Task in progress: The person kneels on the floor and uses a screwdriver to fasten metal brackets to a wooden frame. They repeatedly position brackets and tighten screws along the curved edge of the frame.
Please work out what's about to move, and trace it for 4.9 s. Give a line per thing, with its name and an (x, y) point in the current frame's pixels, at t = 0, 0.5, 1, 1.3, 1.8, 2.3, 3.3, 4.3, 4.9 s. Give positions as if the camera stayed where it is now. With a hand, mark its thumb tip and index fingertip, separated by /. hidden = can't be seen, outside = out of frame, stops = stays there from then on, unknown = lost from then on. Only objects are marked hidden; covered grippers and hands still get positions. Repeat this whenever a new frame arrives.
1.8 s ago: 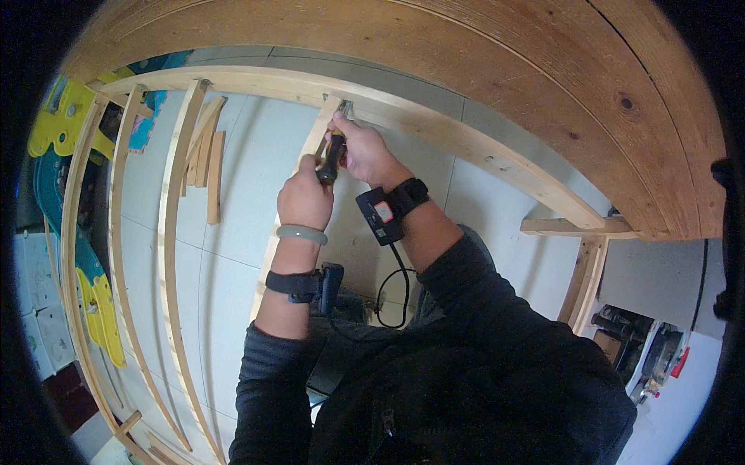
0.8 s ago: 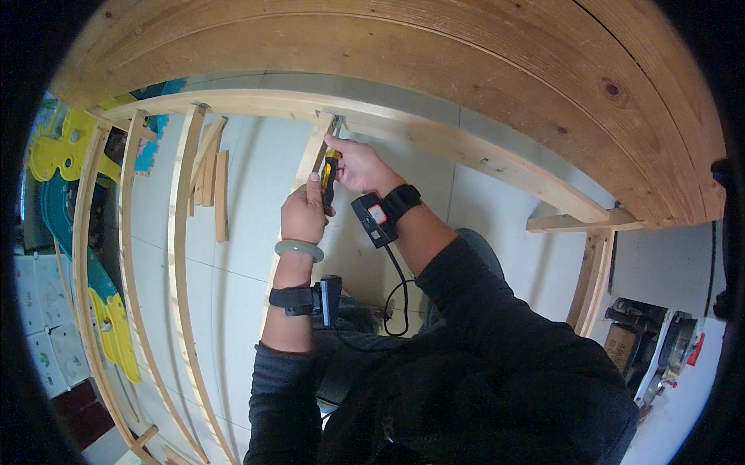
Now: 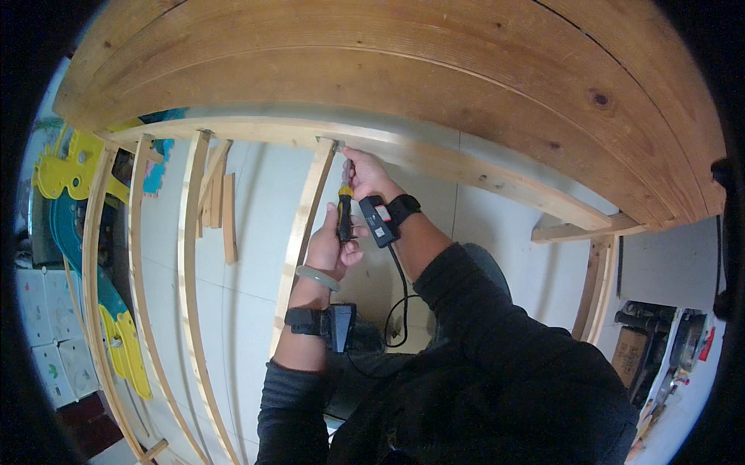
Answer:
yellow and black screwdriver: (346, 196) (327, 237) (363, 242) (390, 230) (401, 225) (406, 305) (193, 446) (69, 266) (74, 196)
left hand: (337, 212)/(353, 222) (324, 252)/(307, 255) (344, 255)/(332, 251) (374, 228)/(364, 222) (396, 241)/(394, 253) (410, 327)/(406, 328) (184, 449)/(204, 455) (62, 273)/(67, 267) (62, 202)/(71, 201)
right hand: (347, 146)/(348, 157) (395, 267)/(401, 270) (429, 210)/(430, 198) (466, 180)/(473, 142) (491, 189)/(482, 153) (488, 201)/(485, 156) outside outside outside

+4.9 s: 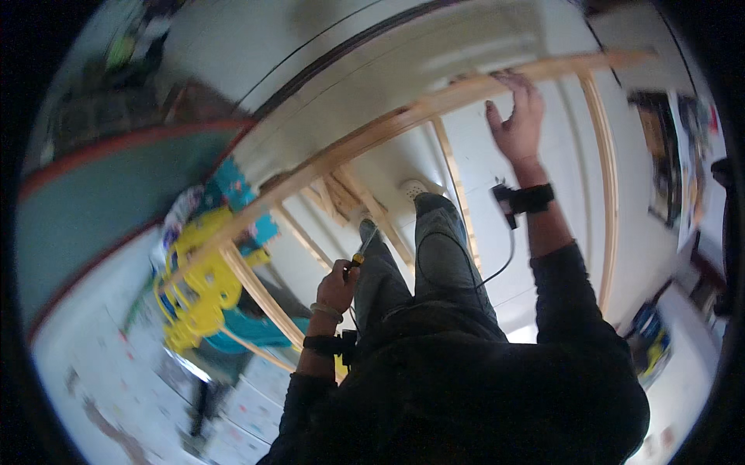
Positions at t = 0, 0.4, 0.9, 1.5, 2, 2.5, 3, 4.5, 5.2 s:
yellow and black screwdriver: (357, 259) (389, 188) (409, 152) (411, 139) (410, 139) (411, 140) (411, 140) (406, 134) (405, 132)
left hand: (357, 269)/(350, 266) (383, 197)/(380, 190) (402, 173)/(400, 160) (402, 159)/(401, 147) (402, 159)/(399, 145) (406, 161)/(399, 149) (406, 160)/(400, 149) (397, 143)/(394, 145) (391, 141)/(384, 145)
right hand: (489, 110)/(496, 86) (415, 200)/(408, 197) (403, 150)/(399, 158) (407, 139)/(405, 146) (406, 138)/(404, 144) (409, 142)/(408, 145) (409, 142)/(411, 146) (404, 129)/(408, 140) (393, 132)/(395, 141)

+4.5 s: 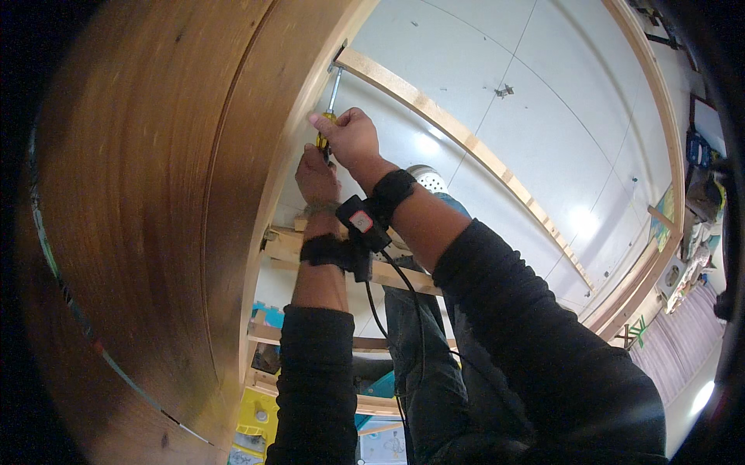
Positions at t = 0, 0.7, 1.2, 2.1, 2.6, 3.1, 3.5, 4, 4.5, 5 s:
yellow and black screwdriver: (327, 121) (318, 122) (327, 124) (327, 123) (338, 127) (332, 127) (339, 127) (331, 126) (339, 129) (347, 144)
left hand: (325, 145)/(324, 151) (305, 155)/(305, 167) (299, 154)/(324, 174) (303, 167)/(325, 172) (327, 167)/(345, 173) (337, 167)/(318, 171) (333, 162)/(345, 178) (318, 158)/(336, 163) (344, 155)/(354, 161) (339, 171)/(355, 179)
right hand: (315, 119)/(337, 128) (294, 140)/(316, 147) (314, 135)/(313, 139) (305, 123)/(328, 129) (322, 146)/(336, 148) (307, 140)/(335, 137) (336, 126)/(328, 130) (314, 126)/(324, 128) (328, 104)/(328, 107) (345, 82)/(334, 89)

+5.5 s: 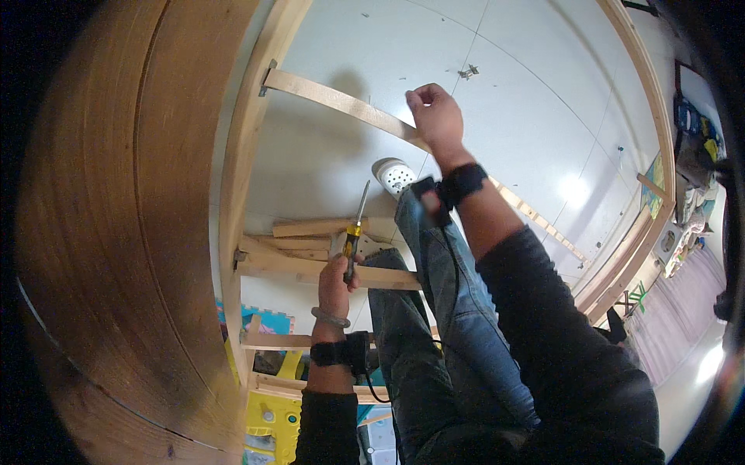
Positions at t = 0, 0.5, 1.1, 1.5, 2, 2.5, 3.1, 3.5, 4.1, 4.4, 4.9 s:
yellow and black screwdriver: (354, 234) (329, 202) (317, 129) (308, 122) (310, 121) (305, 122) (309, 124) (313, 125) (311, 121) (307, 117) (301, 117)
left hand: (338, 253)/(357, 260) (333, 231)/(345, 222) (301, 162)/(284, 151) (224, 116)/(227, 135) (200, 128)/(220, 142) (219, 148)/(207, 149) (219, 149)/(200, 149) (217, 150)/(193, 149) (216, 151)/(195, 148) (211, 148)/(193, 145) (221, 150)/(197, 148)
right hand: (407, 95)/(415, 99) (422, 150)/(417, 155) (342, 144)/(338, 139) (331, 134)/(328, 130) (335, 130)/(331, 126) (323, 150)/(324, 122) (340, 131)/(337, 139) (346, 129)/(339, 137) (344, 125)/(336, 130) (336, 120)/(335, 126) (325, 124)/(326, 124)

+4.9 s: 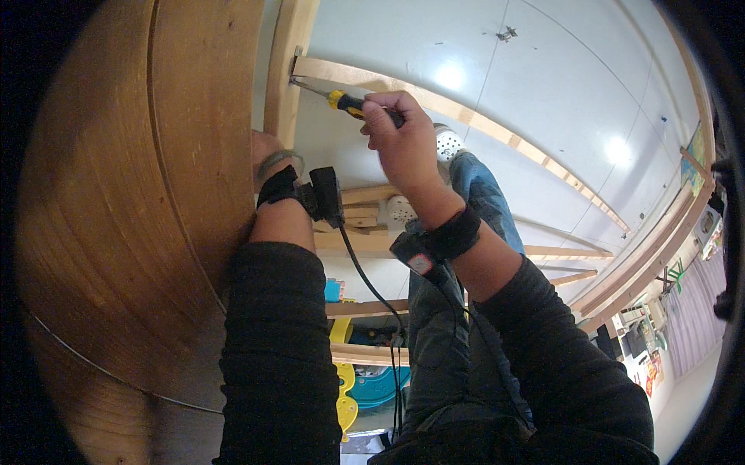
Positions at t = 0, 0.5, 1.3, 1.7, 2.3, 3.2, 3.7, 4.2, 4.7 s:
yellow and black screwdriver: (340, 101) (346, 100) (341, 98) (347, 104) (340, 104) (358, 89) (357, 91) (357, 94) (359, 85)
left hand: (259, 136)/(232, 138) (256, 136)/(234, 140) (260, 137)/(232, 139) (252, 132)/(232, 138) (244, 130)/(227, 137) (350, 84)/(365, 85) (367, 78)/(371, 88) (366, 78)/(364, 90) (358, 78)/(359, 86)
right hand: (366, 108)/(367, 106) (371, 107)/(372, 120) (365, 127)/(366, 105) (375, 108)/(375, 117) (362, 101)/(366, 113) (388, 100)/(393, 98) (387, 102)/(401, 99) (384, 110)/(398, 104) (385, 97)/(401, 95)

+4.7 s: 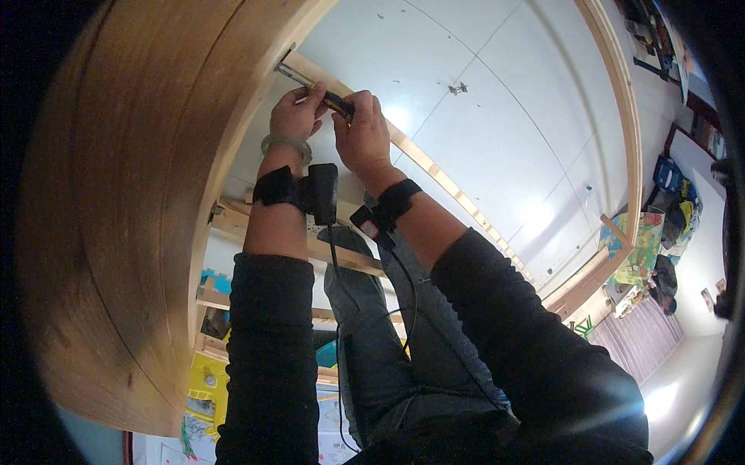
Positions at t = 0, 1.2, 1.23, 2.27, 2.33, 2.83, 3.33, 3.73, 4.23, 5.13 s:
yellow and black screwdriver: (318, 92) (306, 97) (307, 97) (321, 97) (317, 95) (304, 119) (325, 140) (301, 114) (299, 89) (300, 94)
left hand: (320, 86)/(317, 94) (290, 97)/(298, 95) (294, 96)/(300, 94) (314, 90)/(319, 93) (314, 88)/(316, 90) (289, 113)/(288, 104) (279, 111)/(291, 108) (265, 127)/(270, 121) (274, 114)/(278, 115) (288, 110)/(293, 113)
right hand: (335, 106)/(348, 109) (327, 105)/(335, 98) (328, 105)/(338, 98) (330, 112)/(339, 103) (334, 107)/(342, 104) (316, 135)/(320, 132) (343, 151)/(345, 154) (319, 125)/(318, 137) (318, 99)/(317, 118) (320, 103)/(319, 113)

